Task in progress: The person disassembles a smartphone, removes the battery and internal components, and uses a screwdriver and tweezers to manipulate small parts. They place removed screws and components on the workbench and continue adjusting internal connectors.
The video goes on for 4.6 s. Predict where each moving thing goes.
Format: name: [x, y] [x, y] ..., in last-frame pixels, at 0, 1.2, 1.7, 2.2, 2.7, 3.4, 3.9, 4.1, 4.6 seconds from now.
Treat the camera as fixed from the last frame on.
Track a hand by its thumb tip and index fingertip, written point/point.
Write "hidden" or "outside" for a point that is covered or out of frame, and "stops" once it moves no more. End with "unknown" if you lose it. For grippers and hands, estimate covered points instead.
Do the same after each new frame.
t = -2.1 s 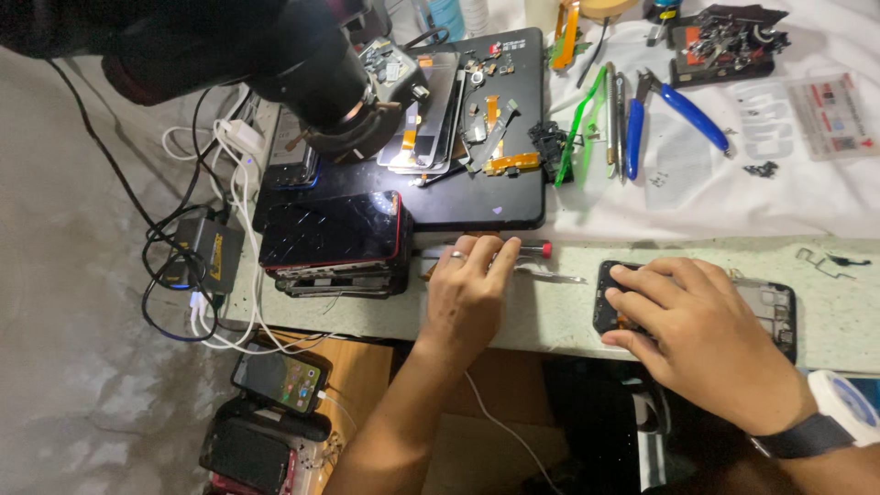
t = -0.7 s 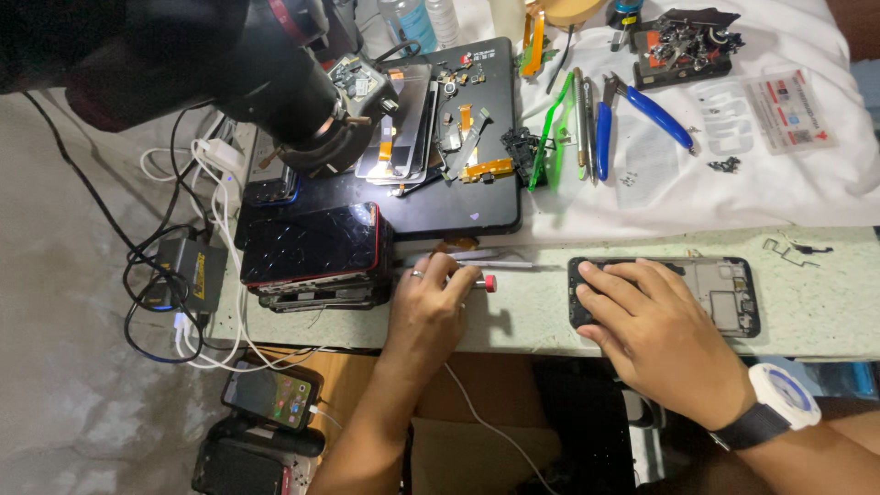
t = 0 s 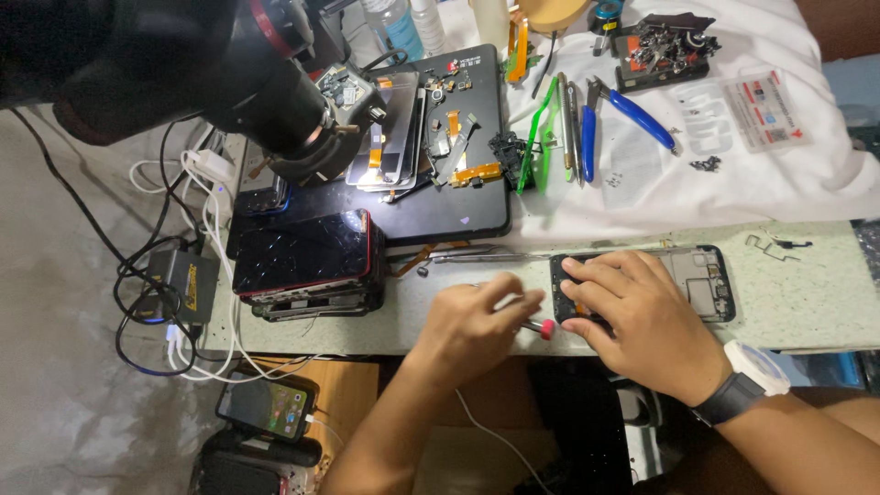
precision screwdriver with red cap: [523, 323] [542, 303] [512, 311] [510, 320] [511, 320] [512, 309] stops
opened smartphone frame: [642, 287] [632, 280] [620, 281] [618, 284] [620, 285] [612, 280] [610, 282] [613, 279] [624, 285]
left hand: [512, 311]/[539, 296] [544, 308]/[551, 262] [518, 297]/[532, 269] [527, 300]/[532, 282] [526, 301]/[534, 281] [518, 294]/[532, 269] [512, 293]/[531, 268] [505, 297]/[531, 267] [503, 305]/[535, 266]
right hand: [568, 325]/[568, 288] [707, 254]/[709, 248] [681, 275]/[668, 240] [672, 287]/[667, 263] [677, 288]/[673, 267] [697, 284]/[670, 263] [690, 268]/[688, 250] [696, 248]/[687, 236] [672, 288]/[661, 261]

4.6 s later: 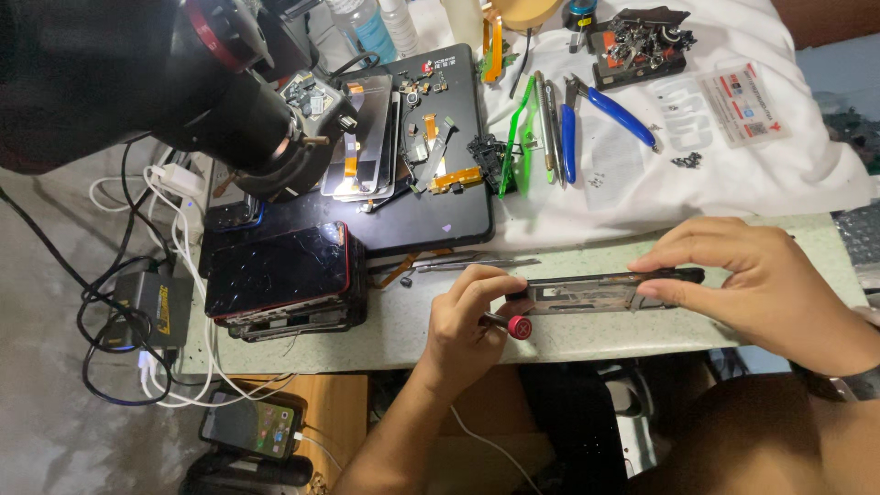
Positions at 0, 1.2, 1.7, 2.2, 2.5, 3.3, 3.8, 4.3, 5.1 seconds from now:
precision screwdriver with red cap: [500, 323] [532, 324] [518, 291] [459, 168] [524, 114] [573, 144] [580, 146] stops
opened smartphone frame: [605, 293] [631, 331] [616, 291] [611, 289] [619, 287] stops
left hand: [487, 318]/[517, 280] [537, 331]/[538, 313] [532, 288]/[525, 278] [478, 178]/[494, 174] [550, 114]/[549, 91] [585, 154]/[567, 111] [595, 153]/[576, 111] stops
right hand: [652, 295]/[639, 269] [658, 295]/[652, 278] [586, 357]/[575, 299] [564, 342]/[570, 282] [643, 204]/[647, 191] [623, 190]/[619, 177] stops

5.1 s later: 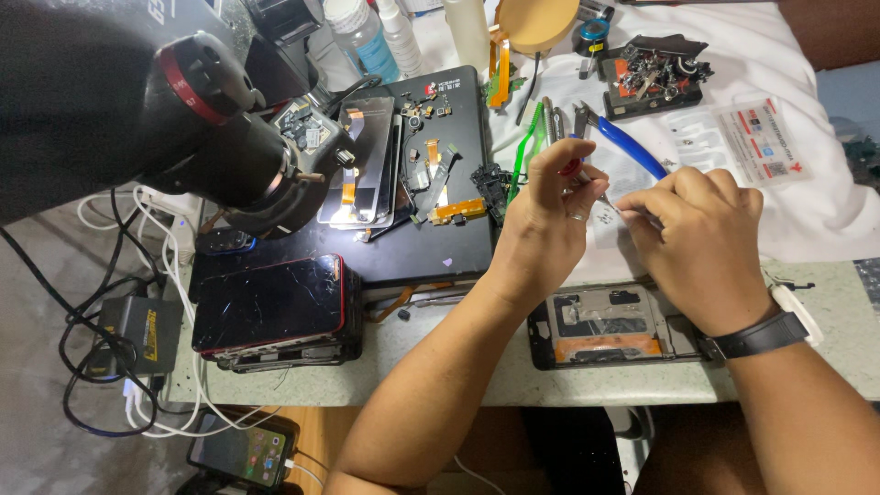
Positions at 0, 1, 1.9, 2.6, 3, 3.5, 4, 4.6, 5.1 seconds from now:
precision screwdriver with red cap: [586, 179] [567, 180] [515, 279] [505, 281] [510, 278] [515, 277] [517, 279] [528, 298] [531, 287]
left hand: [599, 188]/[582, 147] [580, 191]/[562, 144] [528, 276]/[516, 240] [516, 274]/[498, 236] [524, 274]/[505, 236] [531, 275]/[512, 236] [537, 276]/[522, 241] [543, 285]/[558, 248] [544, 280]/[554, 248]
right hand: [628, 221]/[624, 211] [630, 223]/[633, 220] [562, 374]/[542, 337] [563, 373]/[542, 338] [564, 373]/[543, 339] [563, 372]/[542, 339] [565, 373]/[541, 336] [552, 380]/[542, 341] [565, 377]/[548, 339]

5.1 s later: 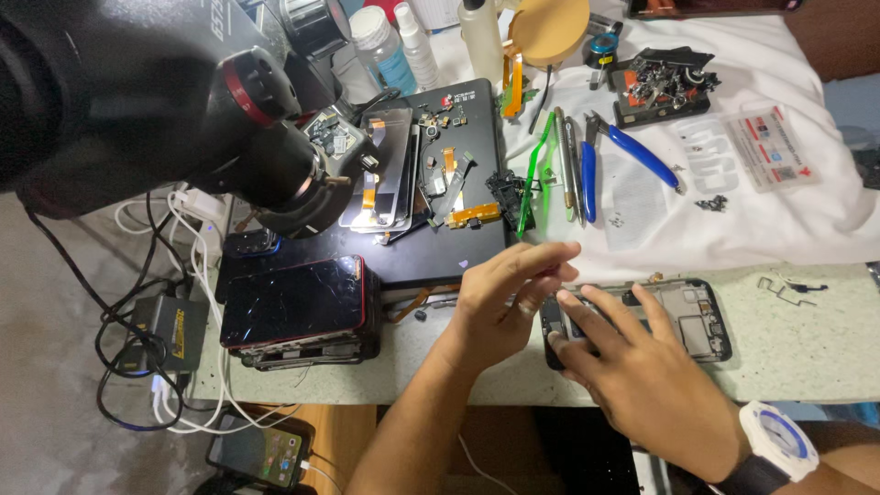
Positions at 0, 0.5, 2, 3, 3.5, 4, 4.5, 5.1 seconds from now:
precision screwdriver with red cap: [547, 285] [549, 288] [570, 295] [548, 287] [550, 292] [555, 293] [503, 200] [603, 169]
left hand: [559, 279]/[569, 247] [572, 276]/[585, 242] [575, 292]/[603, 258] [562, 278]/[570, 242] [559, 288]/[576, 252] [563, 287]/[575, 260] [530, 222]/[487, 161] [605, 179]/[609, 131]
right hand: [580, 376]/[562, 339] [574, 374]/[560, 343] [587, 376]/[560, 343] [580, 375]/[557, 338] [585, 379]/[552, 337] [576, 380]/[550, 338] [566, 378]/[556, 340] [667, 222]/[659, 215]

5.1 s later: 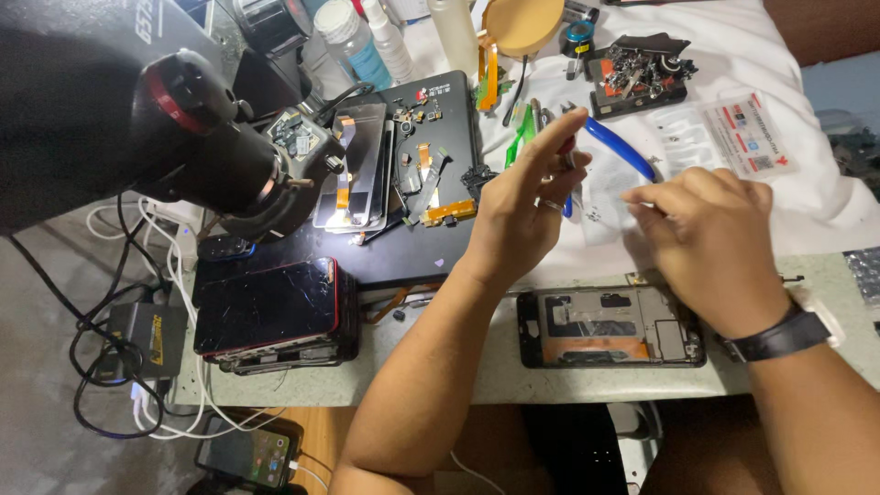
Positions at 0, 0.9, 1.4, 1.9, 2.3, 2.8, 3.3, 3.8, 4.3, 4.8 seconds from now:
precision screwdriver with red cap: [571, 162] [585, 166] [586, 164] [583, 165] [583, 166] [580, 163] [588, 169] [580, 164] [566, 162] [557, 164]
left hand: [574, 173]/[574, 124] [583, 179]/[593, 127] [582, 177]/[592, 127] [586, 175]/[593, 124] [589, 176]/[594, 126] [582, 175]/[590, 125] [593, 175]/[601, 125] [585, 174]/[591, 123] [580, 165]/[580, 122] [568, 165]/[567, 121]
right hand: [640, 215]/[632, 208] [611, 227]/[610, 215] [612, 226]/[610, 216] [611, 225]/[611, 215] [611, 225]/[611, 217] [611, 226]/[611, 218] [609, 215]/[610, 212] [609, 217]/[608, 215] [588, 213]/[592, 214] [591, 202]/[602, 202]

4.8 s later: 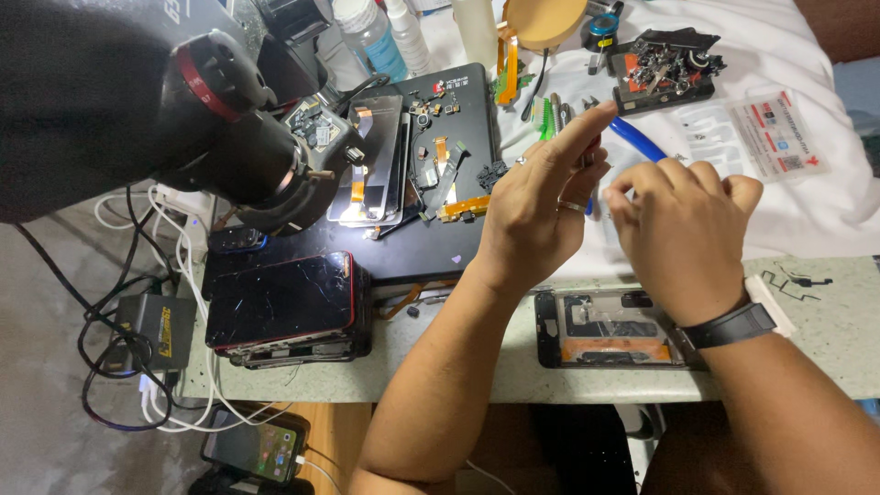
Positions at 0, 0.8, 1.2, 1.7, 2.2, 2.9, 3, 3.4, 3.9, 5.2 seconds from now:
precision screwdriver with red cap: [588, 159] [457, 295] [477, 301] [490, 316] [487, 318] [470, 319] [467, 319] [466, 320] [483, 332] [493, 334]
left hand: [598, 161]/[604, 114] [466, 295]/[426, 258] [489, 302]/[454, 269] [508, 317]/[477, 295] [501, 317]/[469, 295] [488, 321]/[449, 294] [482, 324]/[443, 292] [480, 325]/[440, 292] [496, 335]/[462, 301] [493, 343]/[439, 344]
right hand: [615, 199]/[627, 199] [543, 308]/[551, 298] [553, 321]/[546, 305] [556, 318]/[545, 301] [542, 319]/[550, 311] [586, 327]/[595, 319] [578, 340]/[584, 329] [566, 348]/[564, 338] [568, 348]/[560, 336] [604, 292]/[586, 296]

